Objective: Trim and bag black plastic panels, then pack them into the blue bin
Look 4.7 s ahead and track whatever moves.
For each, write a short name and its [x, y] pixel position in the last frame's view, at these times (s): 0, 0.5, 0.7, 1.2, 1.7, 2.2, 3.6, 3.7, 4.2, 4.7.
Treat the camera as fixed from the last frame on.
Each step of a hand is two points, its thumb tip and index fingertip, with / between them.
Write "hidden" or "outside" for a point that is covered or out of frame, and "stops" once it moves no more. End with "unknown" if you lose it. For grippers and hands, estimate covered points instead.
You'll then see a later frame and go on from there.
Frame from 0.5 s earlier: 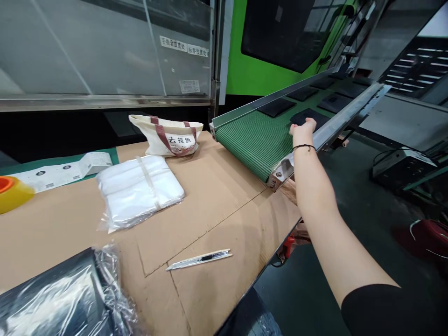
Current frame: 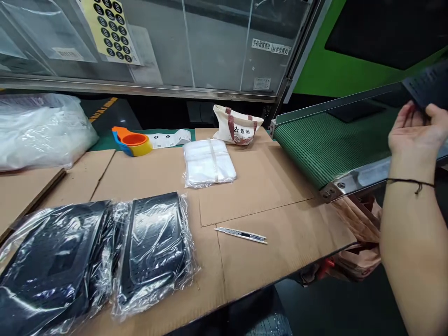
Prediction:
black plastic panel: [349, 166] [257, 225] [248, 241] [251, 284] [246, 300] [246, 293] [237, 260] [236, 260] [230, 261] [230, 267]

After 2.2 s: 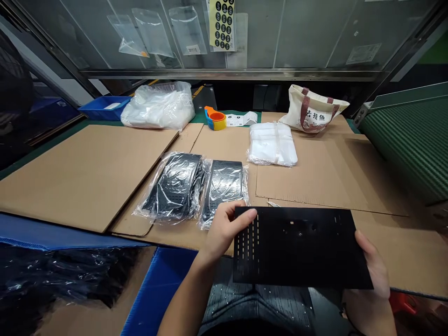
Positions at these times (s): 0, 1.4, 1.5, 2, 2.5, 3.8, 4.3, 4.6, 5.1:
black plastic panel: [301, 247] [297, 220] [295, 220] [289, 219] [290, 221] [301, 220] [274, 221] [304, 213] [351, 204]
left hand: [255, 206]/[239, 225] [238, 203]/[243, 200] [239, 210]/[242, 198] [238, 214]/[238, 191] [250, 227]/[235, 187] [255, 233]/[240, 191] [233, 214]/[227, 187] [241, 208]/[249, 183] [276, 174]/[275, 168]
right hand: [353, 232]/[337, 226] [382, 226]/[333, 221] [371, 223]/[331, 216] [344, 235]/[322, 221] [326, 232]/[356, 206] [325, 230]/[364, 204] [319, 238]/[322, 212] [326, 243]/[319, 235] [369, 239]/[356, 236]

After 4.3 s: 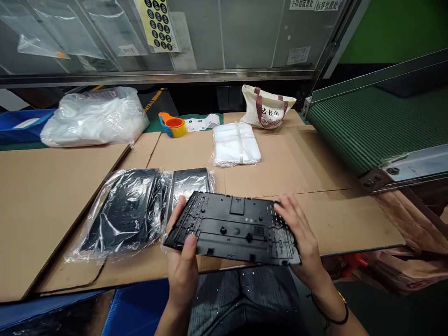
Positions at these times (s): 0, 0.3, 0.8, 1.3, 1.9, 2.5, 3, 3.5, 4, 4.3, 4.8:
black plastic panel: [234, 229] [268, 209] [302, 191] [296, 195] [297, 185] [252, 169] [252, 170] [267, 171] [266, 194] [263, 196] [261, 176]
clear plastic bag: hidden hidden hidden hidden [234, 144] [233, 145] [232, 146] [230, 143] [236, 149] [239, 154] [256, 171]
left hand: [188, 234]/[180, 204] [195, 225]/[203, 195] [239, 176]/[239, 169] [224, 160]/[227, 165] [229, 154]/[227, 155] [233, 151]/[230, 148] [227, 137]/[225, 138] [220, 140]/[215, 147] [237, 157]/[235, 163] [243, 168]/[248, 160] [278, 202]/[277, 182]
right hand: [281, 232]/[277, 208] [289, 234]/[283, 227] [321, 220]/[314, 219] [322, 225]/[311, 222] [308, 214]/[301, 211] [266, 186]/[262, 190] [261, 186]/[260, 191] [287, 188]/[279, 186] [279, 215]/[278, 212] [269, 220]/[268, 218] [264, 210]/[261, 206]

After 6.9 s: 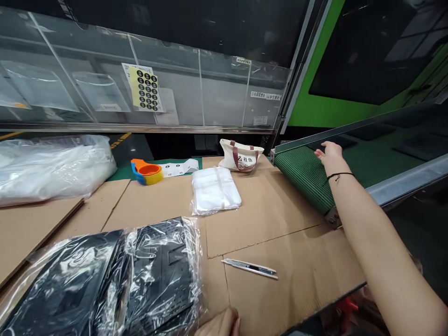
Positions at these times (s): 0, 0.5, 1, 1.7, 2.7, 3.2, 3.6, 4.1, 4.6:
black plastic panel: [333, 145] [334, 142] [289, 170] outside outside outside outside outside outside
silver utility knife: [251, 268] [251, 268] [251, 268] [247, 265] [251, 296] [238, 316] [225, 335] outside [214, 324]
right hand: [318, 138]/[318, 140] [337, 136]/[331, 137] [318, 187]/[322, 182] [254, 270]/[254, 269] [264, 307]/[243, 281] unknown

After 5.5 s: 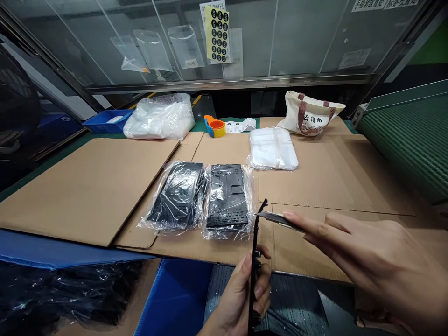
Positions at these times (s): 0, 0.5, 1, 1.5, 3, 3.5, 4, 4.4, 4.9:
black plastic panel: [255, 264] [253, 264] [271, 254] [285, 238] [329, 259] [305, 210] [287, 192] [283, 180] [288, 183]
silver utility knife: [280, 220] [276, 237] [294, 217] hidden hidden hidden hidden hidden hidden
left hand: [248, 249]/[266, 255] [248, 250]/[265, 256] [246, 247]/[244, 223] [279, 256]/[275, 235] [261, 238]/[259, 279] [250, 200]/[252, 208] [240, 178]/[239, 163] [252, 180]/[237, 157] [258, 185]/[241, 162]
right hand: [329, 236]/[287, 212] [320, 254]/[281, 231] [308, 224]/[298, 218] [338, 226]/[312, 230] [407, 264]/[369, 249] [369, 209]/[339, 209] [326, 201]/[317, 187] [310, 201]/[344, 166] [317, 203]/[354, 169]

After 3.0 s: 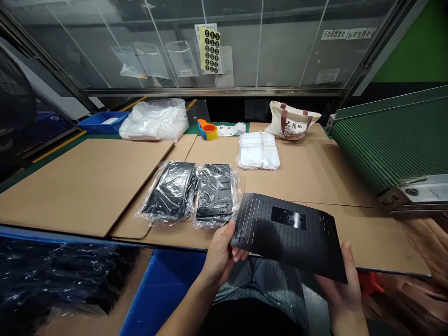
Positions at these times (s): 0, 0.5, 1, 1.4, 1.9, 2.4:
black plastic panel: [288, 234] [274, 199] [260, 185] [258, 175] [262, 178] [265, 179]
left hand: [235, 217]/[234, 250] [229, 190]/[233, 198] [222, 172]/[224, 162] [233, 174]/[221, 157] [238, 180]/[225, 161] [244, 183]/[229, 160]
right hand: [346, 237]/[322, 229] [321, 197]/[303, 199] [291, 192]/[285, 180] [280, 192]/[305, 164] [285, 194]/[313, 167] [290, 192]/[309, 171]

